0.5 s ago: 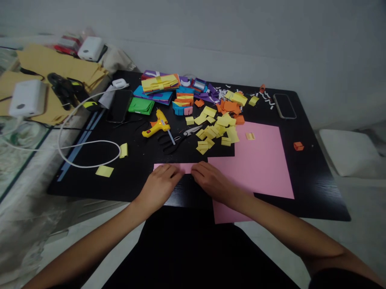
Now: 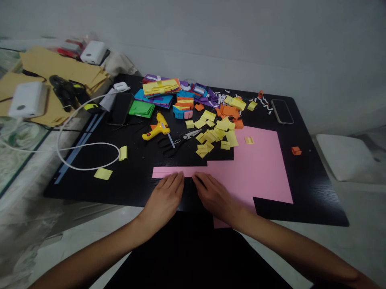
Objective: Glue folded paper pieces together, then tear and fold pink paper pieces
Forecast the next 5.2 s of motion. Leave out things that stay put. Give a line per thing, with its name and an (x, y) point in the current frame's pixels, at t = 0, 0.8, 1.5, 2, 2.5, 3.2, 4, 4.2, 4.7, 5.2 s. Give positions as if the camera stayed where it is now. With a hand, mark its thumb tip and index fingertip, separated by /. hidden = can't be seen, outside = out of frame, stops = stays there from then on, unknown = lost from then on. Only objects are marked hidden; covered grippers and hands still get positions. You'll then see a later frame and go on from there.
folded pink paper strip: (184, 172) (183, 171) (183, 171) (185, 171) (183, 172) (194, 180) (190, 174) (186, 175) (180, 170) (182, 170)
left hand: (174, 190)/(185, 177) (190, 189)/(192, 172) (163, 190)/(159, 173) (163, 190)/(159, 173) (165, 181)/(166, 174) (206, 153)/(194, 160) (211, 150)/(203, 155) (211, 151)/(203, 156) (210, 160)/(202, 166) (211, 158)/(199, 163)
right hand: (201, 188)/(191, 178) (207, 183)/(206, 172) (183, 185)/(179, 170) (206, 182)/(206, 171) (204, 175)/(196, 177) (201, 150)/(200, 152) (207, 147)/(206, 150) (205, 151)/(204, 148) (208, 154)/(205, 154) (208, 150)/(208, 148)

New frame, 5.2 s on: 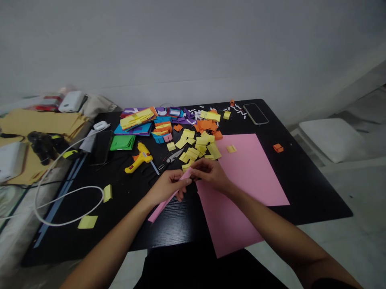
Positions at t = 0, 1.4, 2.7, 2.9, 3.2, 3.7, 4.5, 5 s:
folded pink paper strip: (168, 199) (167, 200) (168, 202) (168, 202) (170, 203) (174, 195) (193, 163) (178, 169)
left hand: (194, 180)/(186, 185) (190, 174)/(187, 179) (188, 176)/(187, 179) (188, 175)/(186, 178) (190, 176)/(188, 179) (189, 173)/(188, 175) (182, 173)/(178, 177) (165, 157)/(162, 161)
right hand: (190, 172)/(191, 168) (188, 178)/(189, 175) (188, 179)/(187, 176) (188, 178)/(188, 176) (188, 176)/(191, 178) (191, 171)/(194, 173) (206, 150)/(207, 155) (189, 175)/(186, 176)

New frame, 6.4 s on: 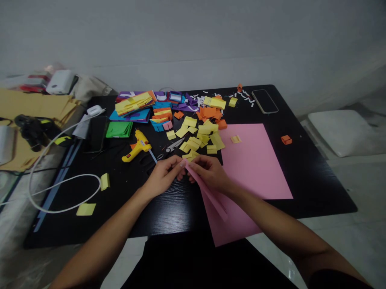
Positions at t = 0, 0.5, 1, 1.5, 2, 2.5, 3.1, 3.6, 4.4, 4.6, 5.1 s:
folded pink paper strip: (206, 190) (207, 193) (208, 193) (211, 192) (210, 193) (211, 192) (209, 192) (202, 186) (175, 187) stops
left hand: (186, 163)/(185, 171) (188, 164)/(186, 173) (191, 165)/(186, 175) (188, 166)/(188, 161) (188, 168)/(190, 164) (188, 168)/(190, 165) (187, 163)/(185, 169) (182, 161)/(180, 167) (163, 189)/(169, 185) (166, 191)/(171, 188) (168, 196)/(171, 192)
right hand: (188, 164)/(190, 169) (187, 163)/(189, 168) (188, 164)/(189, 166) (189, 161)/(192, 167) (188, 164)/(190, 168) (189, 164)/(190, 168) (186, 166)/(189, 169) (183, 170)/(184, 174) (180, 185)/(175, 187) (182, 184)/(178, 186) (181, 189)/(180, 192)

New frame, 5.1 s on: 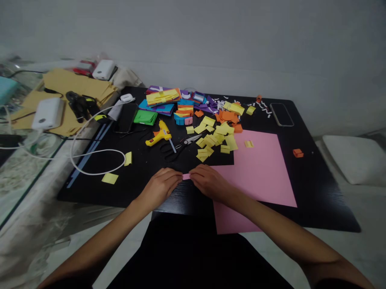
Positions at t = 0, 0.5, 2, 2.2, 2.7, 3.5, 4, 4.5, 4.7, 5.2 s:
left hand: (181, 181)/(184, 178) (180, 183)/(185, 179) (176, 195)/(187, 179) stops
right hand: (192, 177)/(191, 181) (193, 179)/(191, 183) (199, 190)/(185, 181) (197, 189)/(186, 177) (199, 187)/(190, 178) (203, 186)/(201, 175) (205, 185)/(198, 179) (200, 186)/(201, 172) (206, 186)/(208, 173) (201, 190)/(198, 178)

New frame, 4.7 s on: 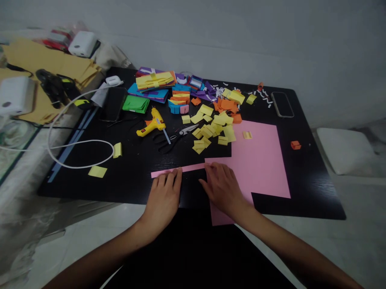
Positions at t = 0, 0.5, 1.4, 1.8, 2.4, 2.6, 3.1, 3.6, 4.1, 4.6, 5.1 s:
folded pink paper strip: (182, 169) (182, 170) (179, 170) (180, 170) (182, 168) (180, 169) (183, 170) (182, 170) (189, 169) (191, 170) (200, 162)
left hand: (173, 186)/(180, 169) (171, 188)/(180, 169) (167, 191)/(157, 172) (166, 191)/(154, 172) (197, 188)/(190, 167) (205, 190)/(199, 169) (177, 195)/(169, 173) (162, 189)/(158, 175) (184, 170)/(187, 167) (190, 171)/(187, 171) (211, 165)/(198, 161)
right hand: (202, 178)/(204, 165) (196, 183)/(194, 170) (188, 186)/(190, 168) (189, 185)/(188, 166) (199, 180)/(201, 166) (202, 177)/(202, 165) (200, 177)/(201, 164) (201, 166)/(201, 169) (200, 165)/(198, 166) (201, 165)/(202, 168) (215, 135)/(214, 135)

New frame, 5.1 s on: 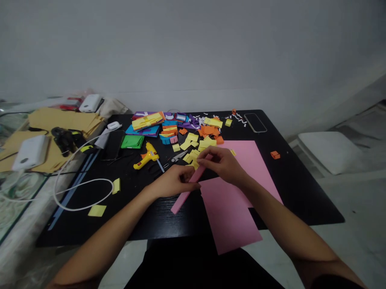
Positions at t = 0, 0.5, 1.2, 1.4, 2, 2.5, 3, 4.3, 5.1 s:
folded pink paper strip: (189, 185) (190, 172) (185, 163) (184, 162) (194, 160) (196, 165) (197, 166) (194, 177) (194, 179)
left hand: (200, 187)/(189, 185) (195, 167)/(195, 169) (190, 162)/(186, 168) (184, 158)/(178, 169) (193, 167)/(195, 176) (197, 170)/(193, 180) (195, 169)/(193, 179) (191, 167)/(191, 165) (192, 167)/(191, 171)
right hand: (197, 161)/(198, 160) (207, 149)/(210, 160) (194, 171)/(196, 172) (191, 177)/(195, 177) (203, 162)/(198, 160) (201, 161)/(202, 163) (203, 158)/(201, 160) (195, 167)/(196, 166) (194, 168)/(193, 168)

